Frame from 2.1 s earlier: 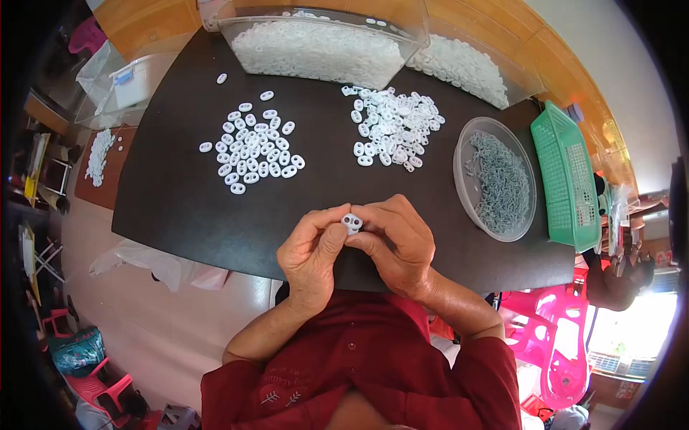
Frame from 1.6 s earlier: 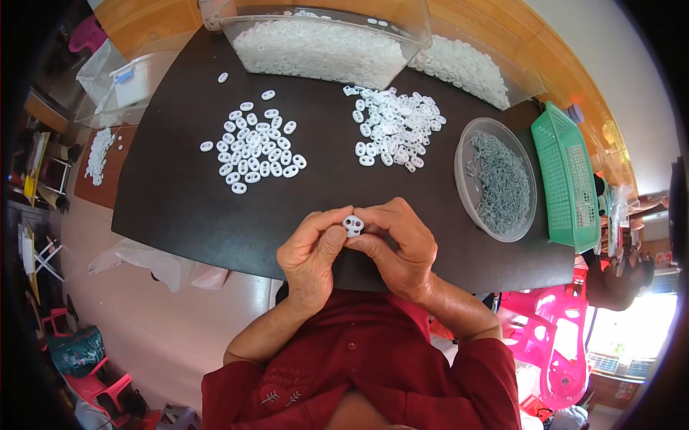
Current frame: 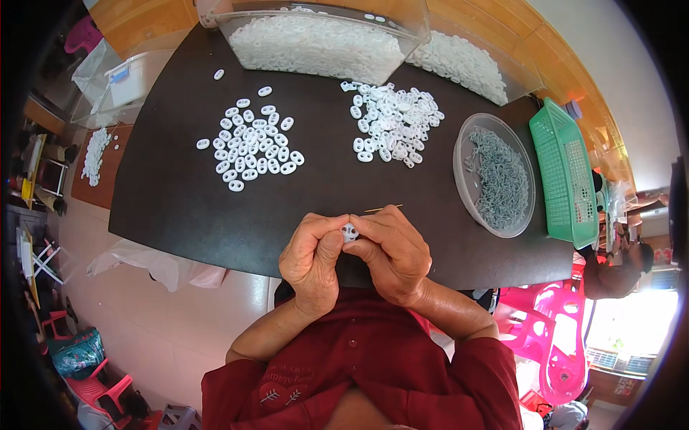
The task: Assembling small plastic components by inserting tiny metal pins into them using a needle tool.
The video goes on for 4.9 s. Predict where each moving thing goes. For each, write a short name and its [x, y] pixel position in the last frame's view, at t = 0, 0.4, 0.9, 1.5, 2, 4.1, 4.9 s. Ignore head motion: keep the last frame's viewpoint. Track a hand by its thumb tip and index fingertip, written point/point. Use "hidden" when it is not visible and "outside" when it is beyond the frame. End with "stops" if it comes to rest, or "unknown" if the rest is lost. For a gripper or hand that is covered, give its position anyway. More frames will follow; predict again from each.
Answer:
white two-hole plastic cord lock: [350, 232] [346, 232] [346, 231] [431, 135] hidden hidden hidden
left hand: [339, 232]/[344, 222] [335, 233]/[340, 223] [336, 231]/[342, 226] [333, 227]/[333, 202] [345, 152]/[361, 141] [374, 229]/[369, 226] [376, 223]/[377, 213]
right hand: [347, 243]/[357, 219] [344, 243]/[354, 220] [348, 237]/[354, 221] [435, 143]/[439, 127] [483, 62]/[486, 51] [466, 174]/[466, 169] [475, 178]/[472, 167]

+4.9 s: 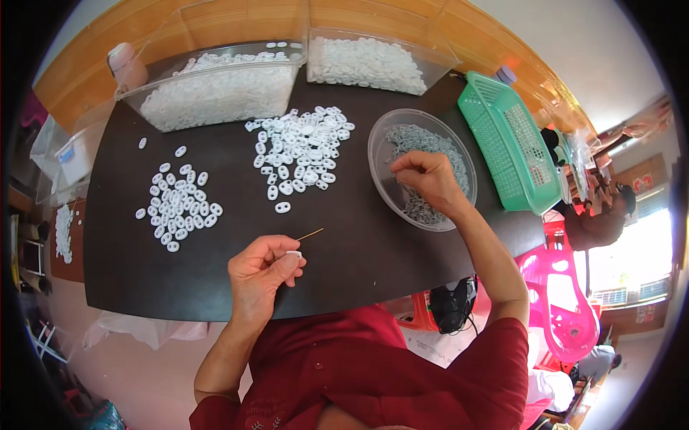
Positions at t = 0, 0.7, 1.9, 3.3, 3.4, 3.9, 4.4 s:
small white plastic insert: [293, 254] hidden [268, 224] [272, 243] stops
tiny metal spring pin: hidden [316, 224] [303, 223] [280, 243] stops
left hand: [297, 254]/[297, 244] [315, 231]/[314, 230] [267, 226]/[269, 223] [272, 243]/[275, 241] stops
right hand: [402, 179]/[396, 168] [322, 227]/[318, 211] [309, 227]/[307, 213] [289, 244]/[283, 229] stops

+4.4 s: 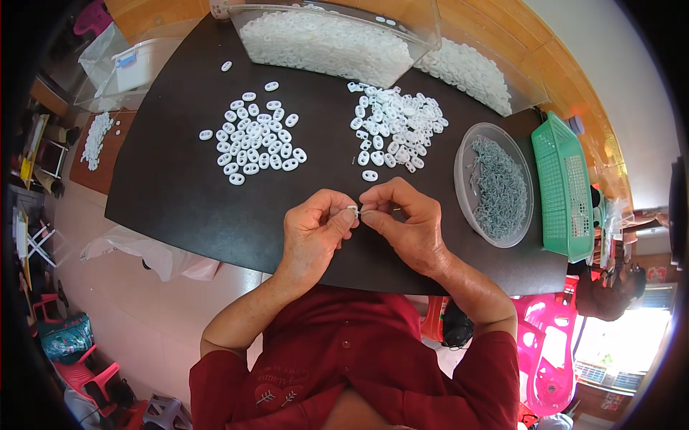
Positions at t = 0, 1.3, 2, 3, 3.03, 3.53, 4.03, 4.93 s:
small white plastic insert: [352, 210] [354, 213] [335, 203] [349, 201] [350, 202] [356, 208] stops
white oval two-hole plastic shell: [369, 175] [369, 175] [367, 177] [363, 203] [364, 204] [376, 197] [371, 195] [361, 204]
tiny metal spring pin: [360, 212] [360, 213] [345, 203] [358, 203] [359, 203] [365, 204] [364, 204] hidden
left hand: [353, 211]/[355, 210] [355, 213]/[356, 213] [333, 203]/[337, 200] [347, 200]/[354, 201] [346, 201]/[353, 201] [355, 209]/[359, 201] [357, 208]/[358, 201] [358, 213]/[360, 190]
right hand: [368, 215]/[367, 199] [363, 215]/[363, 202] [378, 182]/[375, 174] [370, 209]/[372, 194] [370, 210]/[370, 194] [383, 200]/[377, 191] [379, 200]/[373, 190] [370, 211]/[367, 200]

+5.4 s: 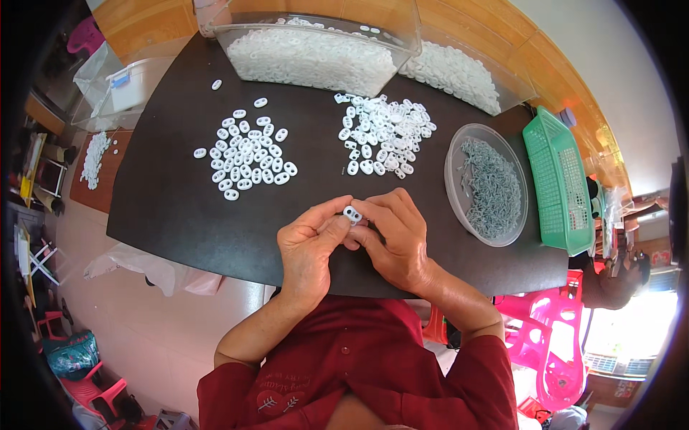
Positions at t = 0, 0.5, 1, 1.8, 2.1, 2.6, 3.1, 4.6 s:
small white plastic insert: [350, 222] [353, 225] [349, 229] [344, 235] [342, 236] [342, 238] [342, 244] hidden
white oval two-hole plastic shell: [352, 214] [354, 216] [349, 221] [344, 228] [342, 227] [341, 230] [342, 237] hidden
left hand: [344, 218]/[349, 199] [344, 224]/[347, 202] [343, 226]/[345, 206] [336, 231]/[339, 219] [332, 232]/[337, 216] [332, 235]/[335, 217] [331, 239]/[336, 228] [326, 183]/[331, 171]
right hand: [357, 227]/[358, 205] [356, 230]/[356, 209] [347, 236]/[353, 210] [340, 243]/[348, 214] [341, 242]/[347, 217] [342, 242]/[348, 217] [342, 245]/[349, 227] [427, 111]/[419, 103]

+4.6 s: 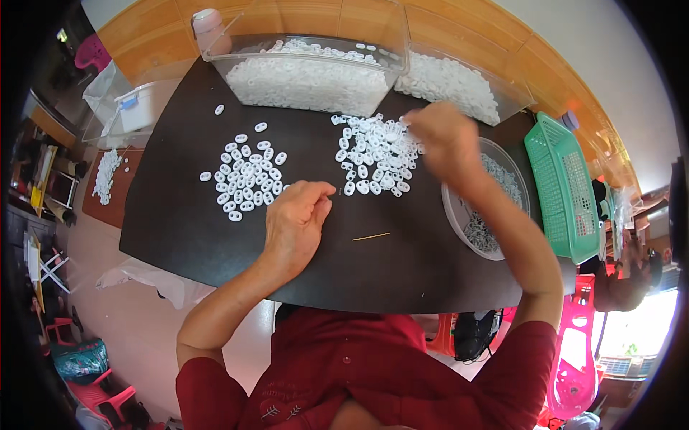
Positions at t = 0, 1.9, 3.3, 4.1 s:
tiny metal spring pin: [339, 191] [339, 191] [347, 240] [345, 244]
small white plastic insert: hidden [318, 233] [338, 238] [342, 244]
left hand: [324, 203]/[328, 191] [315, 232]/[320, 226] [339, 241]/[341, 232] [346, 246]/[345, 243]
right hand: [421, 128]/[413, 120] [358, 186]/[355, 182] [360, 243]/[355, 235] [354, 247]/[353, 237]

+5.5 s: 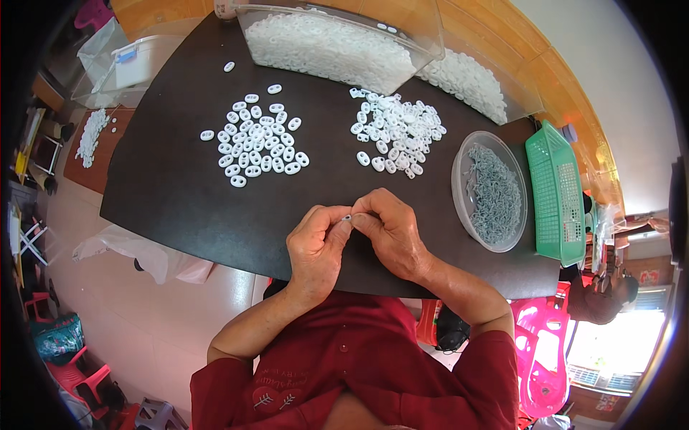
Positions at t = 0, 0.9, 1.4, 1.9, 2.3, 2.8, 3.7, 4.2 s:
small white plastic insert: [348, 218] [342, 214] [336, 208] [345, 211] [351, 214] [351, 218] hidden hidden
white oval two-hole plastic shell: [363, 158] [353, 165] [348, 208] [365, 204] [364, 198] [358, 203] [355, 206] [364, 200]
left hand: [351, 221]/[351, 213] [342, 216]/[344, 206] [334, 206]/[339, 202] [340, 208]/[344, 204] [346, 211]/[347, 206] [345, 212]/[346, 207] [348, 212]/[348, 207] [347, 215]/[348, 212]
right hand: [358, 217]/[362, 213] [362, 170]/[362, 163] [356, 212]/[352, 200] [369, 206]/[367, 196] [373, 193]/[370, 190] [367, 202]/[367, 194] [366, 207]/[364, 194] [372, 202]/[367, 190]

